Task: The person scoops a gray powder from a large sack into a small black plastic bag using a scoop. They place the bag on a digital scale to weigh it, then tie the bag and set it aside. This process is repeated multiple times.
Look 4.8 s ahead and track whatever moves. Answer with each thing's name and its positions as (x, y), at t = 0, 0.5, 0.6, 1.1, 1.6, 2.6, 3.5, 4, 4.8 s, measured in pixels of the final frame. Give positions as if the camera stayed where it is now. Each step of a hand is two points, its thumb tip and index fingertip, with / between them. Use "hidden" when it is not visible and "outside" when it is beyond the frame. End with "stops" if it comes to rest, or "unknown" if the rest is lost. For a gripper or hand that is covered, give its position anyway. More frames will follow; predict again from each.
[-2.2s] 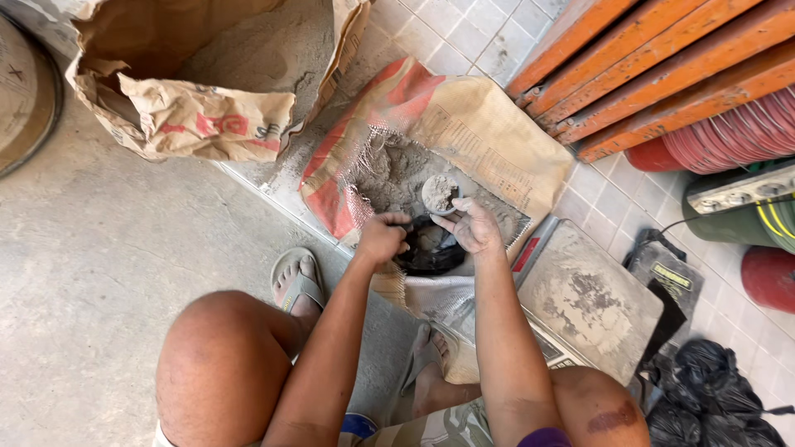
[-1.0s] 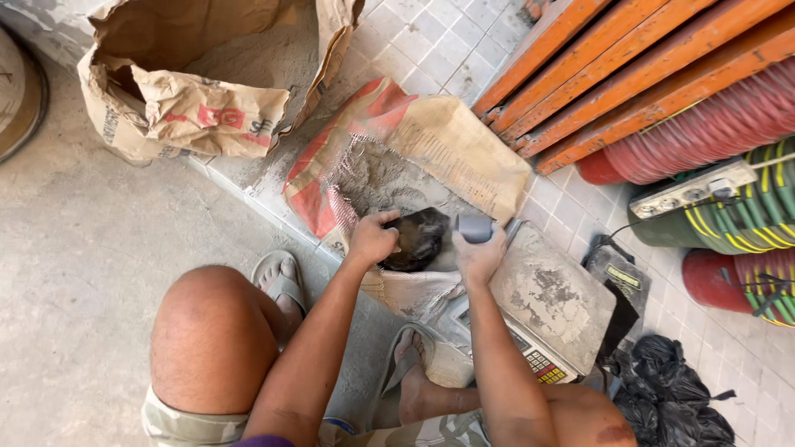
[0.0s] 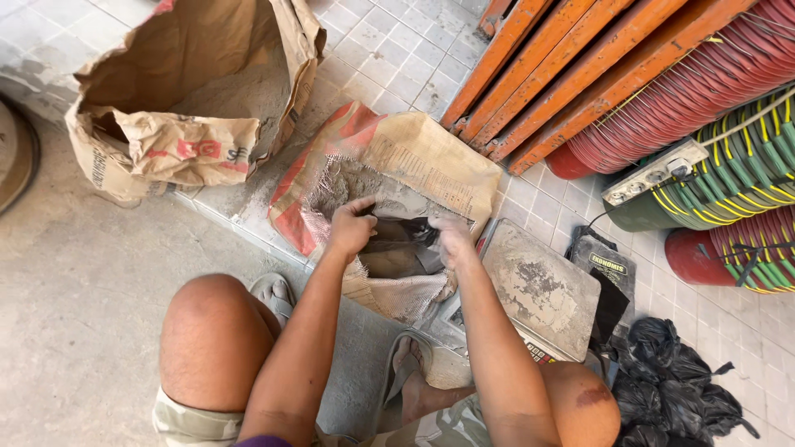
small black plastic bag: (397, 246) (398, 253) (402, 250) (432, 243) (569, 263) (574, 298) (574, 298) (574, 283) (380, 218)
left hand: (375, 218)/(378, 197) (380, 223)/(383, 207) (388, 214)/(390, 199) (438, 201)/(441, 194) (574, 230)/(582, 214) (582, 289)/(564, 256) (580, 286)/(567, 278) (586, 250)/(581, 257) (373, 206)/(366, 199)
right hand: (434, 221)/(439, 215) (428, 227)/(429, 234) (426, 218)/(429, 223) (470, 219)/(476, 210) (617, 253)/(628, 246) (582, 302)/(612, 298) (584, 299)/(615, 299) (629, 271)/(623, 279) (409, 208)/(412, 205)

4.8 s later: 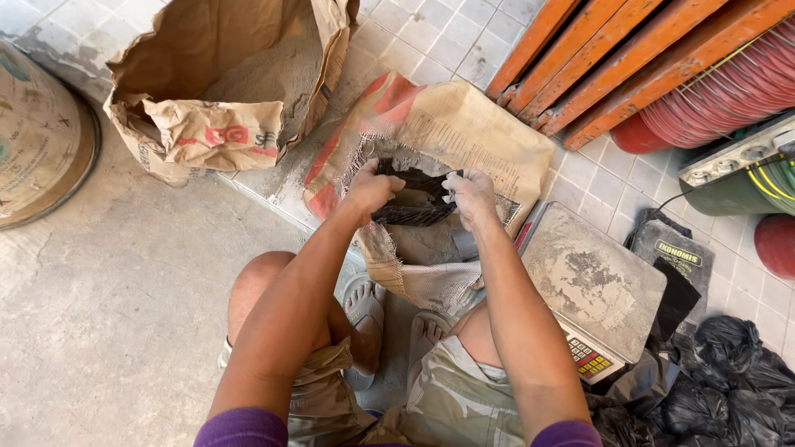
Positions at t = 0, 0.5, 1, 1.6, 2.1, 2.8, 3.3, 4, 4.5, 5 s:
small black plastic bag: (414, 195) (420, 194) (421, 192) (413, 197) (404, 205) (414, 198) (416, 192) (421, 191) (448, 185) (603, 237)
gray cylindrical scoop: (466, 242) (456, 241) (446, 239) (468, 185) (433, 173) (442, 179) (461, 231) (447, 240) stops
left hand: (406, 182)/(399, 174) (414, 182)/(393, 164) (410, 181)/(390, 163) (412, 185)/(395, 166) (409, 182)/(389, 164) (412, 183)/(392, 165) (413, 181)/(393, 164) (410, 176)/(393, 164) (441, 157)/(434, 144) (610, 194)/(609, 187)
right hand: (446, 183)/(450, 180) (460, 238)/(461, 235) (432, 248)/(449, 237) (461, 189)/(481, 167) (423, 196)/(448, 154) (440, 180)/(456, 168) (460, 226)/(469, 217) (449, 173)/(449, 174) (479, 178)/(494, 160) (650, 244)/(677, 233)

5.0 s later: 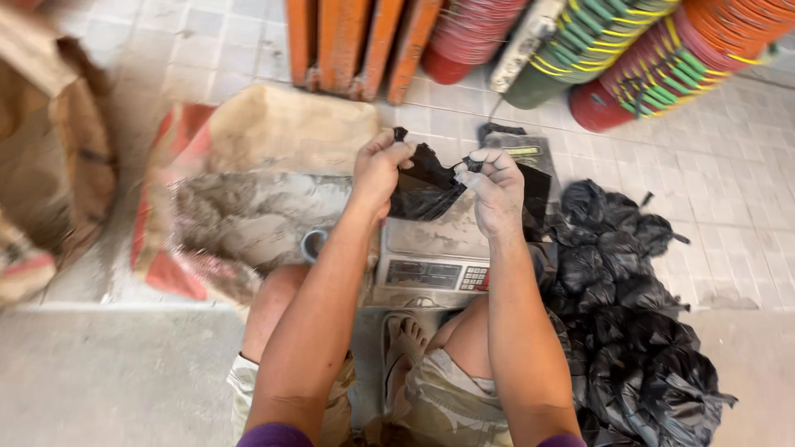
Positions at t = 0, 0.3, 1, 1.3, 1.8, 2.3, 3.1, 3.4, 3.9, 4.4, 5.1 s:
small black plastic bag: (425, 185) (491, 195) (488, 213) (487, 211) (486, 211) (455, 193) (268, 228) (261, 228) (259, 226) (256, 243) (253, 223)
gray cylindrical scoop: (316, 243) (316, 243) (316, 243) (316, 243) (316, 243) (316, 243) (316, 243) (319, 251) (316, 243) (280, 208) (277, 227)
left hand: (412, 145)/(411, 138) (489, 180)/(486, 158) (492, 198)/(482, 197) (494, 199)/(481, 197) (495, 196)/(486, 196) (445, 150)/(440, 159) (238, 207)/(233, 211) (233, 208)/(221, 209) (234, 215)/(215, 213) (238, 223)/(225, 215) (237, 238)/(231, 226)
right hand: (460, 174)/(474, 155) (513, 186)/(530, 175) (501, 209)/(535, 190) (498, 206)/(529, 191) (496, 206)/(516, 198) (491, 162)/(492, 163) (337, 236)/(336, 214) (320, 270)/(313, 235) (309, 246)/(307, 235) (264, 240)/(268, 199) (282, 248)/(277, 240)

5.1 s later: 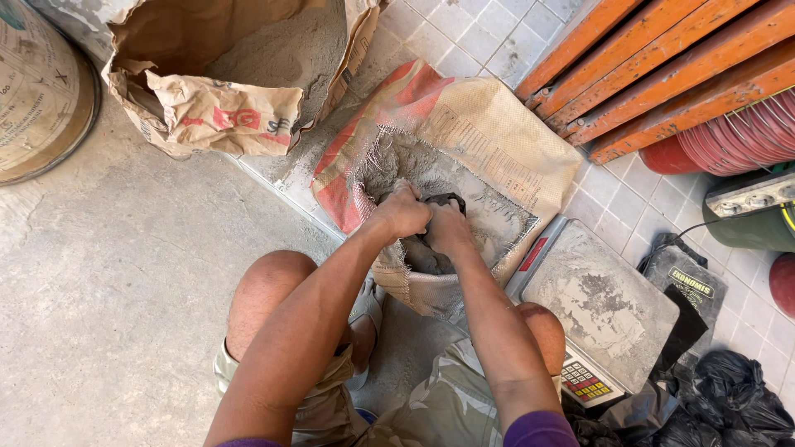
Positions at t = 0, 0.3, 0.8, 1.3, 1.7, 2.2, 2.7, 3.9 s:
small black plastic bag: (442, 206) (441, 208) (442, 218) (445, 215) (467, 220) (528, 230) (673, 317) (664, 331)
gray cylindrical scoop: (441, 212) (433, 217) (495, 245) (457, 257) stops
left hand: (424, 212)/(421, 196) (422, 210)/(415, 196) (423, 193)/(427, 199) (429, 191)/(432, 196) (460, 184)/(455, 177) (546, 184)/(544, 162) (708, 285)/(717, 267) (675, 325)/(662, 277)
right hand: (431, 232)/(430, 222) (426, 236)/(434, 203) (494, 274)/(493, 231) (454, 227)/(467, 217) (486, 199)/(483, 198) (577, 213)/(573, 217) (715, 317)/(709, 323) (674, 340)/(707, 348)

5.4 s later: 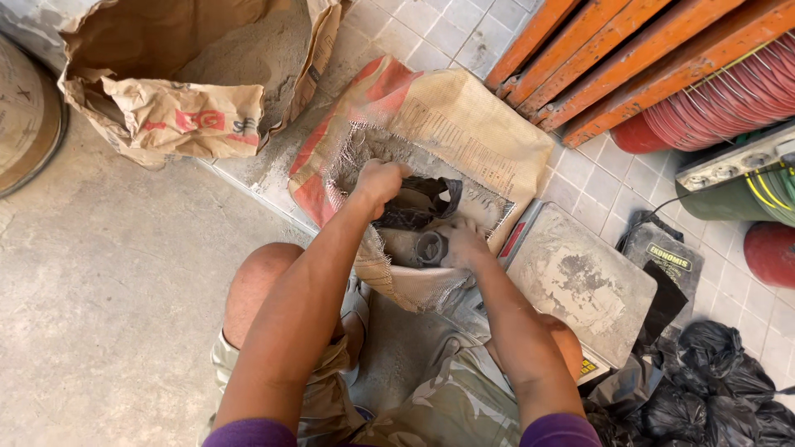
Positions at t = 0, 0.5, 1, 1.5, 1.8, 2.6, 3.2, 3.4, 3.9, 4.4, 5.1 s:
small black plastic bag: (419, 202) (419, 198) (405, 207) (418, 192) (420, 195) (422, 205) (421, 202) (420, 202) (435, 198) (559, 239) (633, 309)
gray cylindrical scoop: (431, 248) (435, 238) (435, 193) (406, 210) (409, 208) (473, 234) (439, 248) stops
left hand: (406, 168)/(397, 168) (410, 174)/(389, 166) (401, 174)/(382, 170) (406, 181)/(384, 175) (401, 182)/(381, 176) (407, 183)/(385, 173) (412, 183)/(390, 173) (418, 183)/(396, 174) (419, 155)/(412, 160) (574, 198)/(574, 187) (646, 280)/(637, 270)
right hand: (441, 267)/(441, 238) (443, 255)/(438, 227) (418, 218)/(431, 171) (413, 223)/(411, 198) (409, 223)/(407, 190) (469, 255)/(475, 222) (446, 235)/(452, 213) (421, 215)/(432, 210) (466, 178)/(472, 184) (608, 240)/(628, 239) (655, 313)/(694, 314)

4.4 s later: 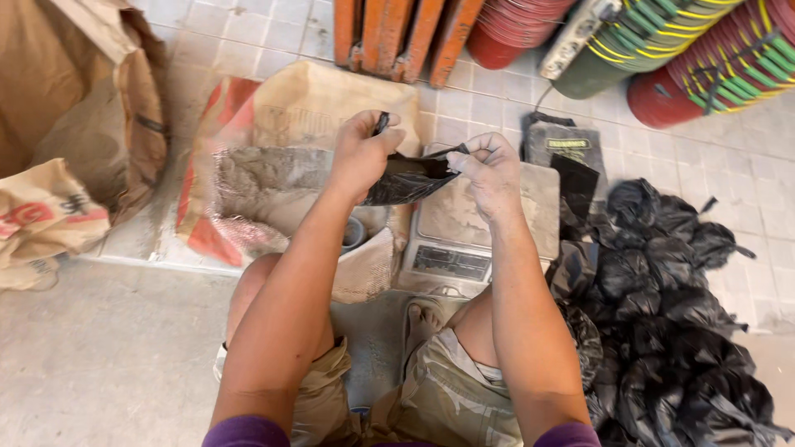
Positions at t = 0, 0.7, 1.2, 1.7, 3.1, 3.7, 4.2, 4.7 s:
small black plastic bag: (409, 175) (517, 204) (516, 201) (514, 201) (506, 205) (502, 205) (512, 204) (512, 204)
left hand: (398, 133)/(397, 124) (510, 174)/(503, 170) (513, 183)/(497, 175) (530, 176)/(527, 179) (515, 185)/(524, 183) (520, 166)/(516, 171) (531, 181)/(527, 179) (524, 187)/(518, 164)
right hand: (448, 156)/(464, 147) (536, 199)/(568, 183) (529, 204)/(569, 184) (532, 182)/(532, 184) (522, 191)/(525, 187) (517, 179)/(525, 180) (540, 183)/(551, 190) (525, 180)/(525, 173)

